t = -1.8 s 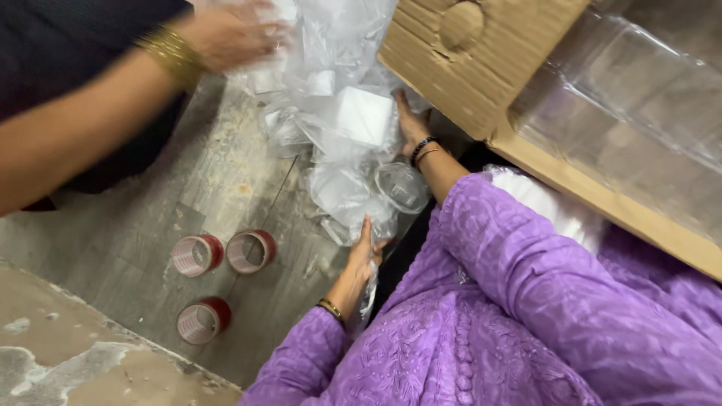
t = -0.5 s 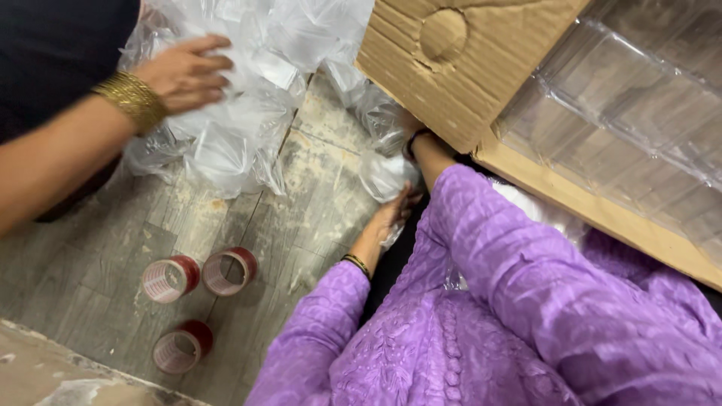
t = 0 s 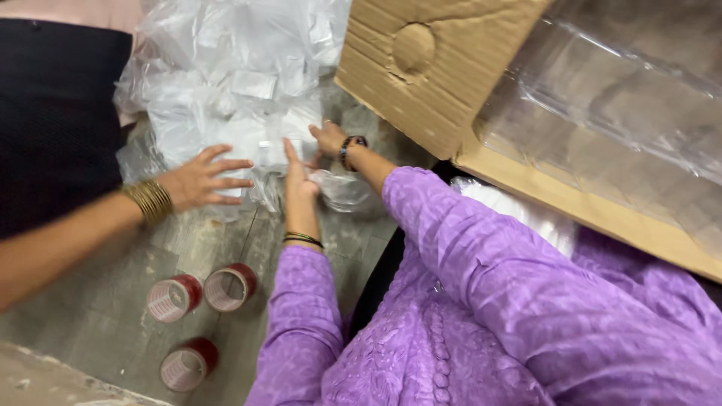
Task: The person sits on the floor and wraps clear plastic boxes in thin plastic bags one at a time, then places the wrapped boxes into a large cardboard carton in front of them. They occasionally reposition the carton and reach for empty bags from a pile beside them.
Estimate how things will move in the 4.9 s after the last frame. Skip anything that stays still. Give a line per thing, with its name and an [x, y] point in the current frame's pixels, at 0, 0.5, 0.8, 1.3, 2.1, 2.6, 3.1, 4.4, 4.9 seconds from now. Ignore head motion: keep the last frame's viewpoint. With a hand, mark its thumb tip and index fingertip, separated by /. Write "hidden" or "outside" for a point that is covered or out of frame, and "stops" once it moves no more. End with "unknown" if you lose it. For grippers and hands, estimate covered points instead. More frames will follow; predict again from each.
thin clear plastic bag: hidden [339, 216] [546, 266] [642, 273] [614, 290] [641, 277] [624, 291] [507, 244] [324, 182]
thin clear plastic bag: [338, 189] hidden hidden hidden hidden hidden hidden hidden [309, 232]
clear plastic box: hidden hidden hidden hidden hidden hidden hidden [501, 220] [330, 173]
heap of bagged plastic boxes: [265, 141] [300, 166] stops
left hand: [268, 126]/[301, 130] [339, 167]/[336, 163] [570, 179]/[599, 176] [692, 191]/[705, 196] [667, 255]/[646, 249] [656, 244]/[625, 250] [651, 253]/[657, 253] [482, 221]/[484, 214] [329, 159]/[326, 180]
right hand: [290, 113]/[306, 116] [471, 236]/[463, 209] [572, 259]/[594, 215] [679, 236]/[670, 225] [666, 263]/[669, 256] [689, 270]/[677, 267] [700, 307]/[699, 294] outside [699, 226]/outside

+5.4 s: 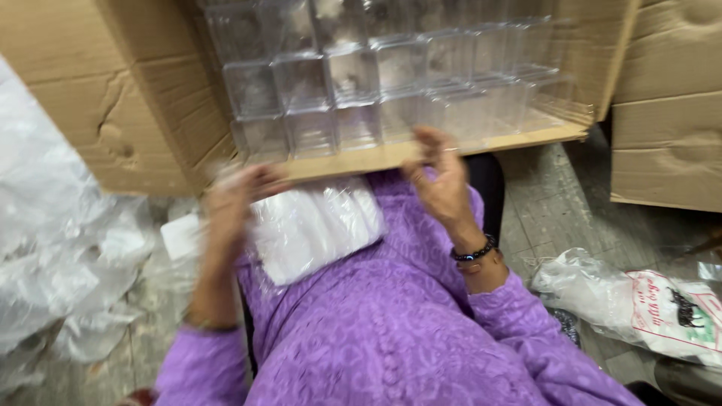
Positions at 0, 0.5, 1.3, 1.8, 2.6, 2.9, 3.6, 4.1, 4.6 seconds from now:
thin clear plastic bag: [231, 180] [404, 180] [418, 202] [427, 228] [448, 140] [446, 186] [272, 242] [183, 270] [170, 267]
clear plastic box: hidden hidden hidden hidden [442, 121] [436, 162] [269, 226] [181, 259] [169, 249]
left hand: [247, 180]/[264, 176] [387, 135]/[402, 137] [406, 166]/[406, 170] [387, 181]/[398, 194] [396, 94]/[397, 107] [386, 129]/[393, 139] [227, 252]/[246, 256] [167, 272]/[193, 267] [271, 245]/[264, 246]
right hand: [404, 167]/[422, 131] [415, 168]/[410, 163] [428, 169]/[424, 168] [427, 172]/[418, 174] [468, 99]/[459, 113] [447, 140]/[440, 138] [308, 231]/[310, 227] [361, 230]/[360, 222] [288, 265]/[285, 213]

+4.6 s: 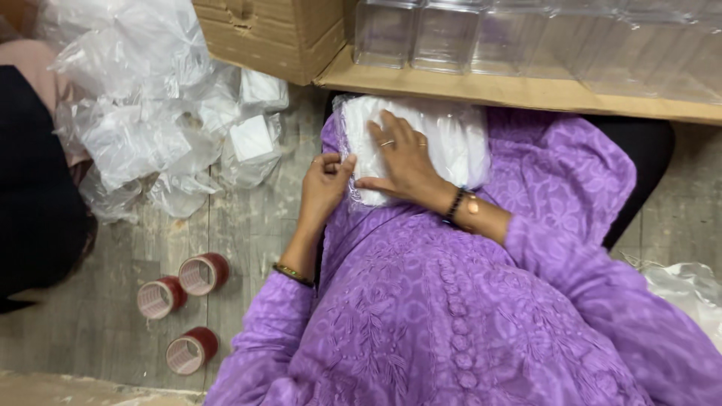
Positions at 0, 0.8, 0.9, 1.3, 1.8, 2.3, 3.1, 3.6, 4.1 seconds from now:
pack of white plastic bags: [412, 147] [356, 159] [366, 158] [366, 161] [366, 162] [361, 158] [364, 143] [368, 139] [377, 175]
bunch of thin white plastic bags: hidden hidden hidden hidden hidden [403, 116] [436, 114] [524, 97] [452, 135]
left hand: [345, 159]/[336, 157] [276, 166]/[264, 159] [290, 160]/[264, 145] [408, 195]/[360, 131] [402, 188]/[355, 126] [414, 175]/[360, 115] [422, 170]/[362, 112] [424, 158]/[378, 112] [349, 97]/[413, 102]
right hand: [360, 185]/[370, 129] [447, 140]/[447, 134] [425, 137]/[424, 130] [397, 124]/[403, 114] [387, 117]/[392, 112] [396, 115]/[400, 115] [484, 81]/[479, 88] [575, 66]/[559, 53] [525, 87]/[512, 81]

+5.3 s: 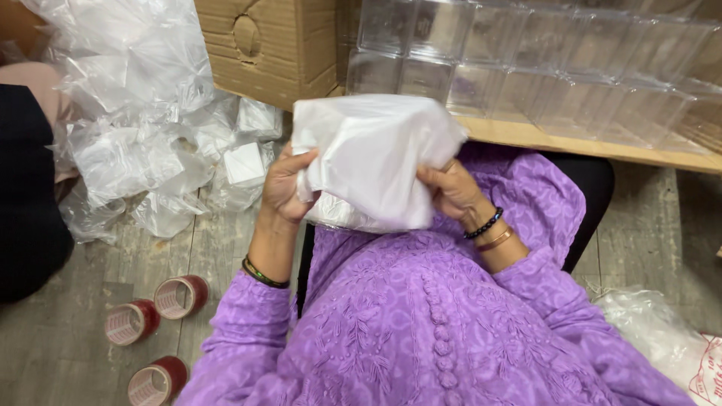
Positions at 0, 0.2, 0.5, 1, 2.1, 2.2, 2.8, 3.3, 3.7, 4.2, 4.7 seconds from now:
bunch of thin white plastic bags: [375, 158] [369, 168] [366, 174] [370, 193] [416, 208] [419, 209] [422, 122] [497, 149] [413, 138] [478, 153] [420, 162]
left hand: [313, 151]/[319, 124] [315, 182]/[321, 159] [309, 185]/[317, 174] [308, 154]/[330, 159] [381, 207]/[381, 211] [362, 205]/[365, 208] [407, 76]/[430, 87] [336, 65]/[378, 46] [386, 61]/[408, 84] [399, 111]/[429, 91] [319, 18]/[336, 25]
right hand: [429, 162]/[408, 149] [422, 161]/[412, 156] [423, 173]/[415, 160] [431, 175]/[424, 179] unknown

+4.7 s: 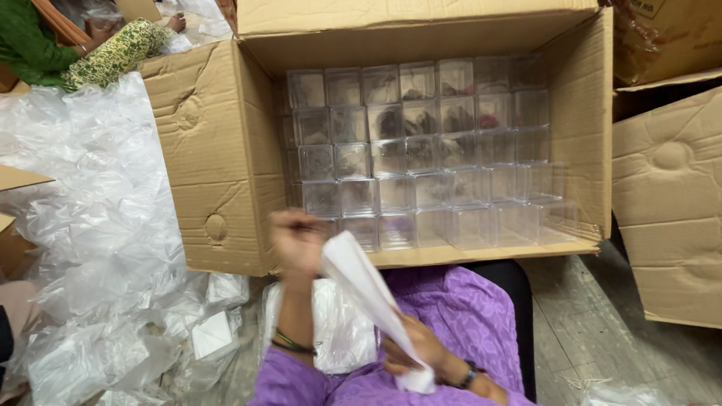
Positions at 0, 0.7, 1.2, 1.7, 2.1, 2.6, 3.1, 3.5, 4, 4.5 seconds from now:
bunch of thin white plastic bags: [370, 295] [382, 273] [373, 245] [365, 243] [385, 248] [405, 276] [385, 289] [399, 288] [393, 299] [422, 283]
left hand: [277, 211]/[289, 213] [346, 206]/[358, 212] [359, 220]/[383, 216] [336, 211]/[360, 204] [352, 221]/[370, 216] [391, 239]/[404, 241] [374, 269]/[376, 265] [382, 266]/[386, 267] [376, 265]/[382, 276] [439, 244]/[439, 244]
right hand: [396, 315]/[389, 319] [395, 281]/[390, 302] [397, 249]/[383, 262] [406, 301]/[416, 266] [444, 268]/[430, 258] [474, 279]/[414, 268] [406, 281]/[398, 275] [419, 270]/[420, 272] [536, 223]/[588, 199] [527, 222]/[581, 191]

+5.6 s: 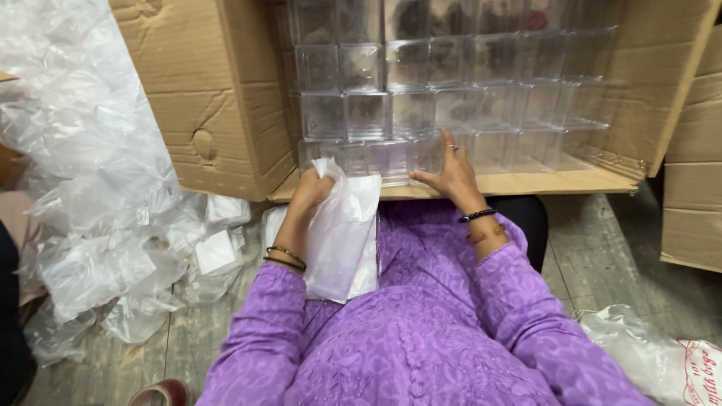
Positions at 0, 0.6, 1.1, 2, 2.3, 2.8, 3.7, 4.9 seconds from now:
bunch of thin white plastic bags: [341, 226] [365, 221] [354, 209] [361, 250] [361, 250] [367, 244] [322, 213] [225, 300]
clear plastic box: [344, 160] [344, 160] [344, 160] [344, 160] [344, 160] [344, 160] [334, 171] [190, 249]
left hand: [335, 171]/[339, 174] [358, 192]/[357, 180] [362, 192]/[356, 184] [366, 220]/[361, 209] [369, 220]/[366, 208] [370, 209]/[371, 220] [318, 143]/[323, 146] [181, 240]/[184, 237]
right hand: [412, 176]/[449, 124] [372, 232]/[379, 190] [366, 235]/[387, 190] [394, 208]/[392, 204] [398, 207]/[394, 209] [405, 203]/[402, 209] [363, 148]/[365, 155] [341, 255]/[340, 243]

